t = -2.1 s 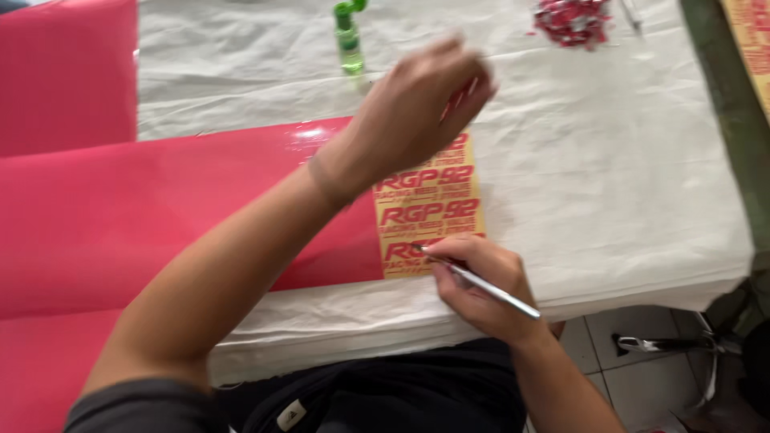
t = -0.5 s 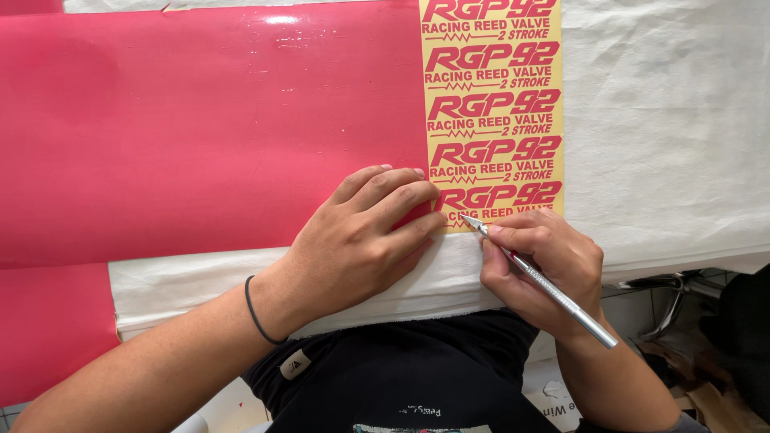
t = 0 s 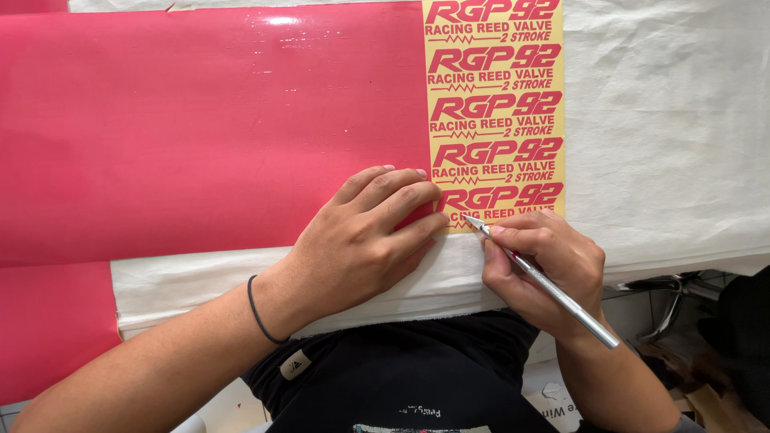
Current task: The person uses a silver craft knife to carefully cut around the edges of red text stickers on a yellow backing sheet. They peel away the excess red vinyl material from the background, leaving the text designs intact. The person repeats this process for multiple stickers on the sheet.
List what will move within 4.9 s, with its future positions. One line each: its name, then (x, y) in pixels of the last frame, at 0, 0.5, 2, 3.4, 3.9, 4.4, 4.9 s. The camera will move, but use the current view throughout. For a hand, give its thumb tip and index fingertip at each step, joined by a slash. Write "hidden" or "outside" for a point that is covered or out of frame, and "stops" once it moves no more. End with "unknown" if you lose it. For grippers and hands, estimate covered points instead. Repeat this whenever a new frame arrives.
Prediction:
silver craft knife: (544, 283) (545, 286) (625, 265) (550, 171) (552, 170) (577, 159) (516, 102)
long red vinyl sticker sheet with yellow backing: (183, 133) (183, 133) (172, 138) (179, 142) (179, 142) (171, 155) (178, 141)
left hand: (439, 226)/(442, 220) (438, 227)/(444, 220) (406, 203)/(379, 125) unknown
right hand: (489, 236)/(496, 236) (486, 236)/(496, 241) (561, 203)/(561, 181) (511, 158)/(513, 131) (511, 158)/(513, 131) (522, 147)/(531, 106) (475, 110)/(477, 69)

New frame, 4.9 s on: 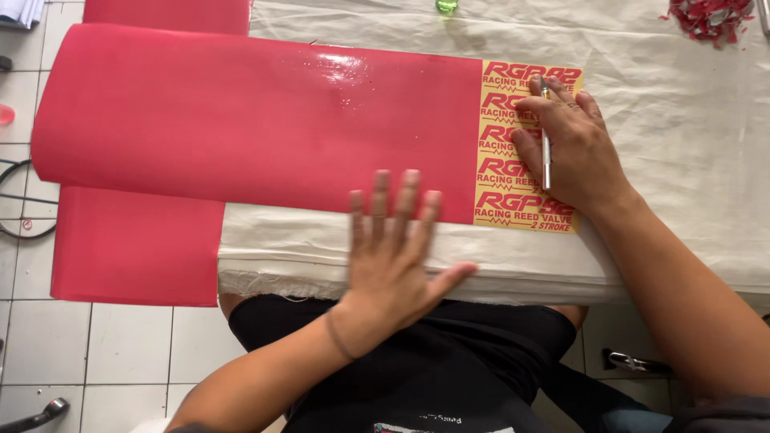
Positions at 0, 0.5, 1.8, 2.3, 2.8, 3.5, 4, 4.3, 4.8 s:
silver craft knife: (546, 135) (544, 135) (490, 274) hidden hidden (550, 95) (554, 97) (548, 99) (553, 92)
left hand: (473, 267)/(430, 190) (504, 267)/(461, 180) (467, 253)/(425, 172) (461, 249)/(422, 172) (455, 239)/(422, 166) (483, 260)/(443, 174) (483, 260)/(437, 175) (464, 247)/(406, 165) (513, 263)/(474, 170)
right hand: (516, 138)/(519, 110) (515, 138)/(519, 111) (645, 342)/(527, 260) unknown

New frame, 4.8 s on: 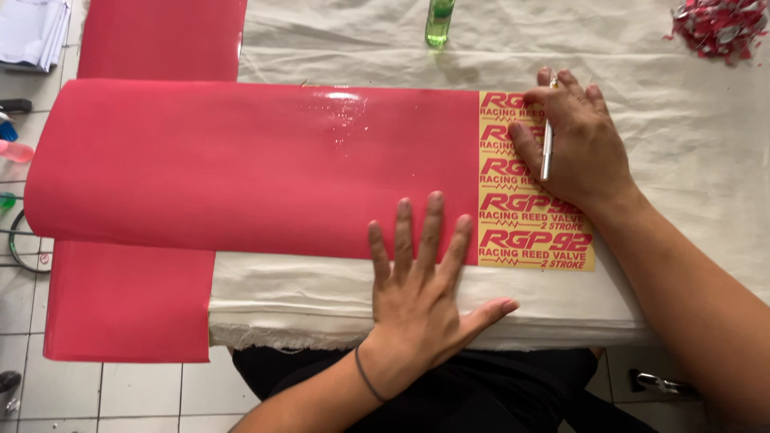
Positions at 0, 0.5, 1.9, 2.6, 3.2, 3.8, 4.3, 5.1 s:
left hand: (514, 315)/(467, 217) (517, 346)/(479, 247) (437, 292)/(387, 218) (512, 315)/(474, 224) (510, 338)/(470, 249) (448, 298)/(394, 218) (510, 311)/(468, 221) (511, 343)/(473, 258)

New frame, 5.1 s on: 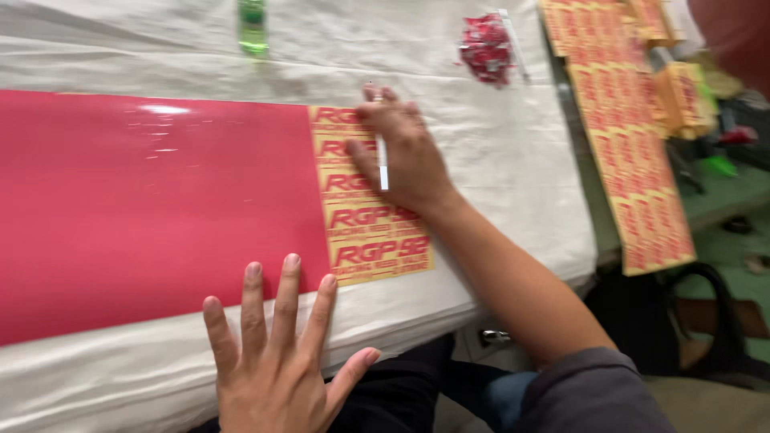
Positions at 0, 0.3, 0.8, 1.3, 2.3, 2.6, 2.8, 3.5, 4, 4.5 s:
silver craft knife: (381, 144) (375, 141) (372, 140) (387, 133) (405, 315) (400, 312) (396, 310) (402, 290) (394, 301) (415, 282)
lacy strip of excess red vinyl with white underside: hidden hidden hidden hidden hidden hidden hidden (314, 278) (306, 265) (294, 269)
left hand: (371, 354)/(321, 277) (279, 346)/(201, 285) (372, 323)/(309, 237) (355, 371)/(310, 283) (362, 378)/(301, 269) (361, 376)/(317, 277) (338, 340)/(306, 288) (311, 275)/(302, 284) (291, 269)/(285, 280) (277, 269)/(274, 278)
right hand: (345, 144)/(350, 114) (343, 141)/(349, 112) (339, 142)/(347, 112) (357, 127)/(361, 95) (356, 300)/(355, 295) (351, 299)/(351, 293) (348, 302)/(345, 290) (351, 278)/(351, 261) (344, 293)/(341, 284) (359, 271)/(361, 258)

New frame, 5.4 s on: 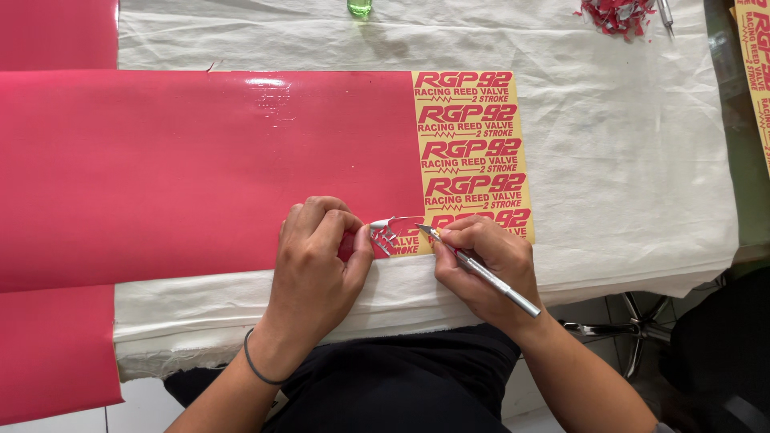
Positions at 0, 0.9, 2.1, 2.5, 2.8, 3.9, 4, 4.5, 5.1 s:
silver craft knife: (481, 272) (467, 268) (470, 274) (496, 253) (479, 282) (467, 290) stops
long red vinyl sticker sheet with yellow backing: (224, 172) (224, 172) (224, 172) (225, 184) (242, 179) stops
lacy strip of excess red vinyl with white underside: (383, 233) (378, 231) (367, 233) (379, 237) (382, 231) (373, 233) stops
left hand: (362, 228)/(359, 236) (357, 227)/(354, 234) (343, 229)/(338, 239) (357, 239)/(352, 246) (359, 232)/(354, 238) (345, 222)/(343, 230) stops
right hand: (434, 241)/(443, 240) (419, 255)/(422, 248) (412, 251)/(415, 245) (439, 237)/(440, 225) (425, 259)/(430, 258) (410, 262)/(413, 264) stops

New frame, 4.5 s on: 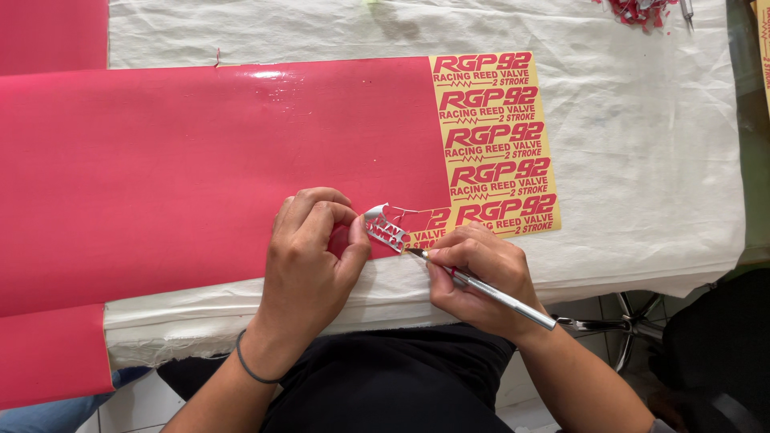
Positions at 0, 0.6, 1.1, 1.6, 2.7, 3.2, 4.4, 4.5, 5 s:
silver craft knife: (485, 289) (485, 289) (483, 290) (482, 289) (467, 274) (469, 283) (469, 270) (474, 270) (469, 278)
lacy strip of excess red vinyl with white underside: (385, 229) (384, 228) (384, 229) (373, 229) (367, 232) (363, 230) (360, 232) (358, 228) (342, 227)
left hand: (357, 219)/(354, 226) (357, 220)/(353, 227) (356, 220)/(352, 227) (342, 218)/(339, 227) (334, 219)/(331, 229) (331, 219)/(328, 228) (326, 219)/(321, 227) (323, 220)/(319, 228) (305, 218)/(305, 228)
right hand: (424, 258)/(430, 264) (425, 259)/(429, 263) (424, 258)/(428, 265) (426, 259)/(431, 265) (417, 249)/(417, 240) (416, 270)/(412, 259) (407, 248)/(409, 233) (412, 251)/(414, 242) (410, 260)/(414, 254)

